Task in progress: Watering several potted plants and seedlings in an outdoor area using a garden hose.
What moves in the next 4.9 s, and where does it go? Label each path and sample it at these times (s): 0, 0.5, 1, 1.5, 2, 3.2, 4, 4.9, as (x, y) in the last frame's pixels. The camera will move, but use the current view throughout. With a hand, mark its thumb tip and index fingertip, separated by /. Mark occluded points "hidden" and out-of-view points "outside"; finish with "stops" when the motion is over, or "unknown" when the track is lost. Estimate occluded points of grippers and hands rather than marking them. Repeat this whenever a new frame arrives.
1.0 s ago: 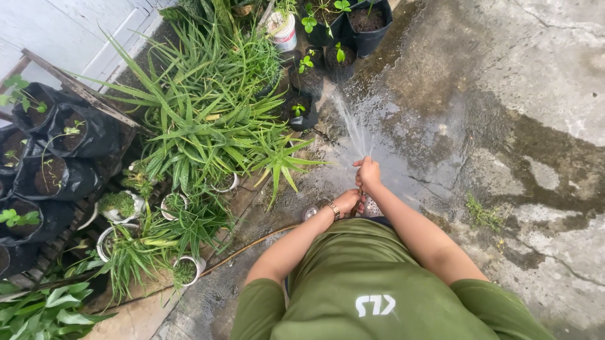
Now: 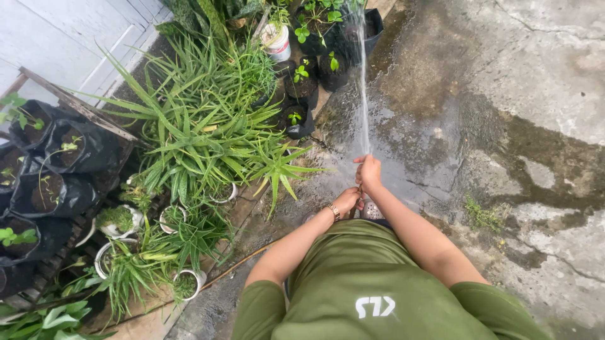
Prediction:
brown garden hose: (360, 193) (359, 192) (358, 192) (357, 191) (356, 190) (360, 185) (364, 180) (364, 182)
right hand: (368, 156)/(356, 160) (363, 157)/(352, 162) (366, 156)/(355, 160) (364, 156)/(352, 161) (361, 156)/(350, 161) (377, 156)/(366, 155) (388, 153)/(377, 152) (388, 154)/(376, 153)

